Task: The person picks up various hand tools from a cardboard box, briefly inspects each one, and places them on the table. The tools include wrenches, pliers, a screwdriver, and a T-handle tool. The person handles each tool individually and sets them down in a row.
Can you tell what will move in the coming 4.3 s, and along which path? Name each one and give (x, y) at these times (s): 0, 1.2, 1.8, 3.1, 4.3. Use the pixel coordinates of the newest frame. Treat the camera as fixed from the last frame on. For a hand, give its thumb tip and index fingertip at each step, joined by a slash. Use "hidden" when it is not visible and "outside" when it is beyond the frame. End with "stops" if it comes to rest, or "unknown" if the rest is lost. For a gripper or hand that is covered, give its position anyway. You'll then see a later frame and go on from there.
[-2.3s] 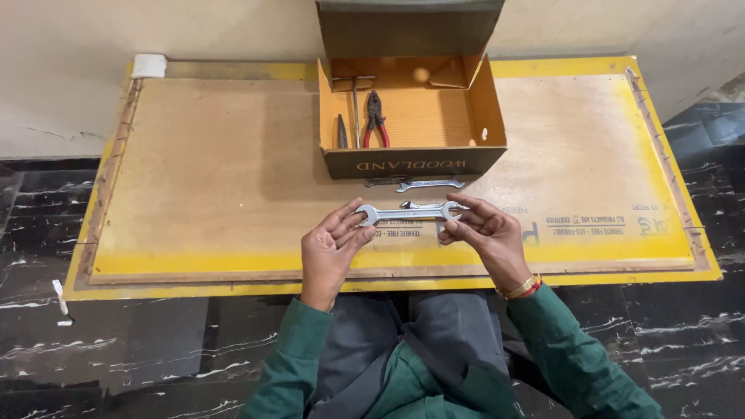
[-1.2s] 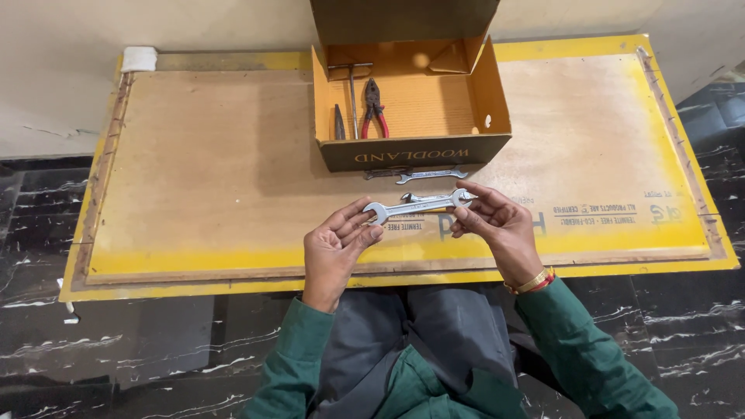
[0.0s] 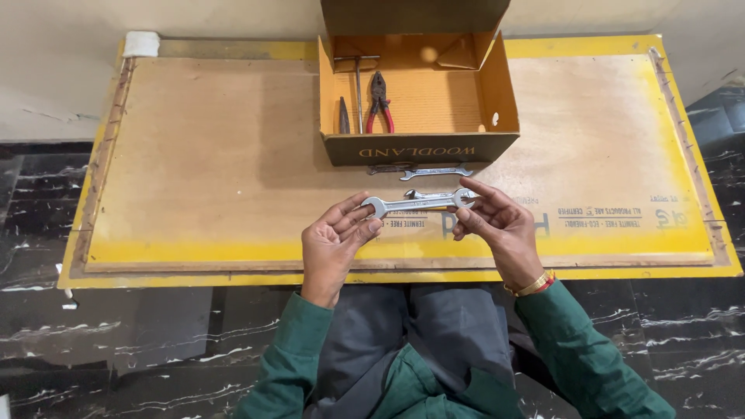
large silver open-end wrench: (418, 204) (428, 210) (412, 239) (399, 118) (400, 115)
left hand: (376, 225)/(367, 194) (377, 222)/(381, 219) (379, 226)/(387, 238) (376, 228)/(376, 217) (354, 247)/(340, 208)
right hand: (463, 212)/(464, 179) (479, 199)/(469, 207) (428, 255)/(427, 237) (398, 119)/(413, 125) (449, 168)/(450, 159)

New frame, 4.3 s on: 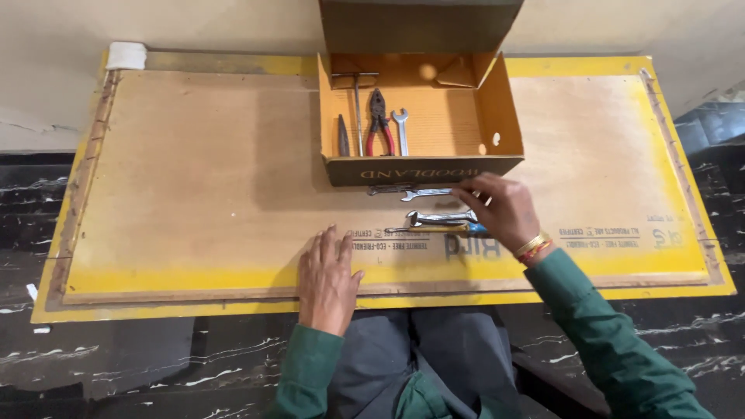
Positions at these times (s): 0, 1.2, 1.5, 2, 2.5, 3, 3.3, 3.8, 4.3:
silver open-end wrench: (435, 192) (434, 202) (436, 204) (429, 243) (426, 235) (428, 231) (429, 233) (422, 234) (426, 238)
left hand: (360, 272)/(345, 231) (365, 290)/(347, 241) (366, 290)/(348, 242) (398, 264)/(381, 224) (388, 251)/(380, 225) (394, 256)/(383, 225) (398, 257)/(386, 225) (386, 251)/(374, 225) (374, 239)/(377, 224)
right hand: (458, 192)/(459, 182) (455, 204)/(439, 183) (458, 209)/(443, 192) (436, 245)/(431, 241) (473, 226)/(458, 223) (476, 228)/(463, 210) (472, 231)/(459, 215) (473, 235)/(462, 214) (466, 248)/(460, 226)

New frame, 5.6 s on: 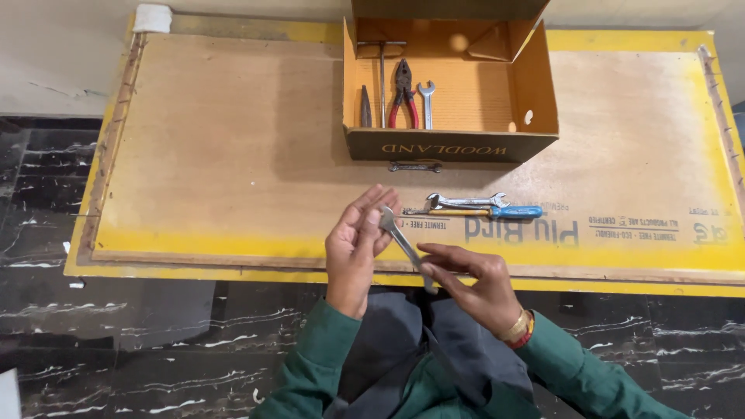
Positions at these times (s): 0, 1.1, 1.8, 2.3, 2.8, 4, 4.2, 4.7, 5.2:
silver open-end wrench: (406, 248) (450, 108) (444, 113) stops
shiny worn open-end wrench: (468, 201) (468, 201) (468, 201) (468, 201) (468, 201) (466, 190) (470, 187) (446, 207) (451, 205)
left hand: (373, 211)/(381, 187) (374, 267)/(359, 219) (377, 271)/(360, 218) (378, 274)/(360, 218) (381, 269)/(361, 216) (403, 263)/(397, 213) (408, 248)/(393, 202) (402, 217)/(398, 190) (403, 220)/(397, 195)
right hand: (425, 274)/(422, 241) (450, 110)/(452, 108) (440, 125)/(453, 120) (459, 61)/(465, 68) (494, 187)/(496, 178) (484, 191)/(490, 186) (488, 196)/(488, 193) (483, 215)/(477, 193) (494, 213)/(487, 183)

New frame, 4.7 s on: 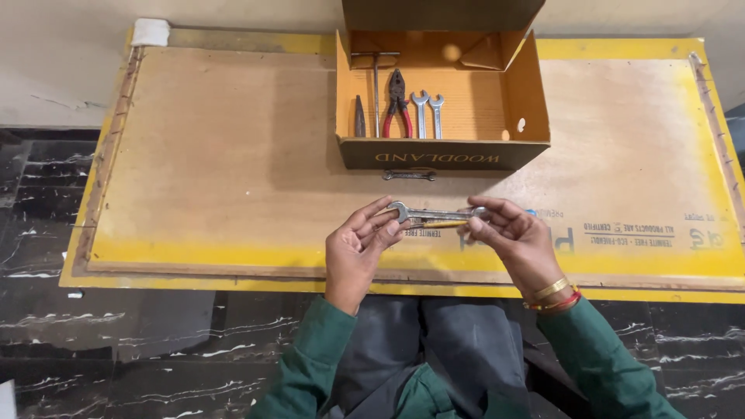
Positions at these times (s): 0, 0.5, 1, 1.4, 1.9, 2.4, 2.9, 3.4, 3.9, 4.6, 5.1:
shiny worn open-end wrench: (438, 214) (442, 213) (444, 212) (445, 213) (442, 216) (441, 217) (440, 219) (437, 222) (427, 249) (461, 103) (449, 124)
left hand: (394, 225)/(390, 198) (394, 228)/(390, 203) (399, 231)/(394, 206) (403, 238)/(393, 203) (399, 235)/(392, 206) (399, 238)/(391, 209) (395, 231)/(395, 212) (390, 220)/(396, 223) (408, 236)/(411, 248) (356, 259)/(354, 223) (347, 261)/(353, 226)
right hand: (475, 222)/(469, 200) (486, 220)/(479, 190) (495, 216)/(491, 185) (489, 221)/(488, 187) (486, 225)/(484, 192) (487, 226)/(484, 195) (492, 219)/(478, 208) (480, 220)/(466, 222) (436, 260)/(434, 246) (455, 103)/(460, 101) (445, 126)/(463, 126)

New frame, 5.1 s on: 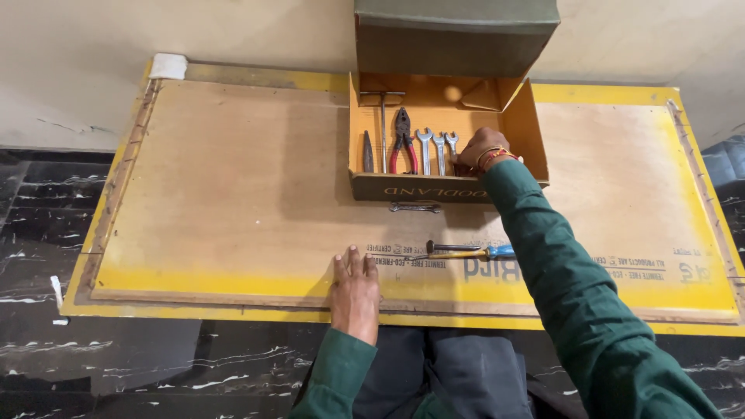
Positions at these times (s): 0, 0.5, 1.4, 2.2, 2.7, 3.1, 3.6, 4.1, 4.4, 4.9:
blue-handled screwdriver with yellow shaft: (468, 254) (468, 254) (468, 254) (478, 253) (473, 254) (453, 251) (455, 248) (459, 264) (469, 231) (463, 235)
left hand: (357, 289)/(364, 253) (360, 272)/(360, 253) (366, 284)/(364, 255) (378, 294)/(369, 254) (393, 272)/(370, 222) (384, 238)/(389, 241) (400, 268)/(398, 269) (418, 304)/(402, 311) (383, 247)/(393, 247) (384, 242)/(392, 232)
right hand: (451, 158)/(467, 158) (451, 163)/(462, 160) (494, 195)/(497, 192) (509, 258)/(502, 244) (502, 255)/(500, 243) (488, 267)/(484, 244) (523, 250)/(518, 222) (515, 253)/(512, 224) (539, 230)/(529, 208) (533, 235)/(518, 213)

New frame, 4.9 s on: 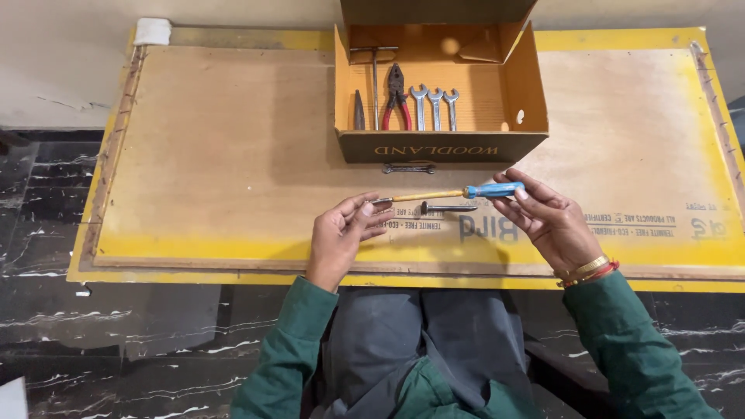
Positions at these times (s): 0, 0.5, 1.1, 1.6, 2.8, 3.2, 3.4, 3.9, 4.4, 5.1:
blue-handled screwdriver with yellow shaft: (447, 194) (440, 198) (435, 212) (428, 218) (500, 85) (495, 89) (492, 87) (491, 89) (490, 85) (492, 93)
left hand: (368, 205)/(378, 195) (361, 202)/(370, 190) (366, 202)/(371, 188) (376, 206)/(379, 183) (376, 263)/(356, 213) stops
right hand: (523, 193)/(510, 172) (510, 201)/(502, 179) (480, 230)/(471, 208) (447, 254)/(443, 229) (499, 94)/(517, 90) (501, 103)/(511, 98) (506, 110)/(512, 101) (499, 118)/(509, 105) (499, 108)/(507, 99) (432, 180)/(431, 170)

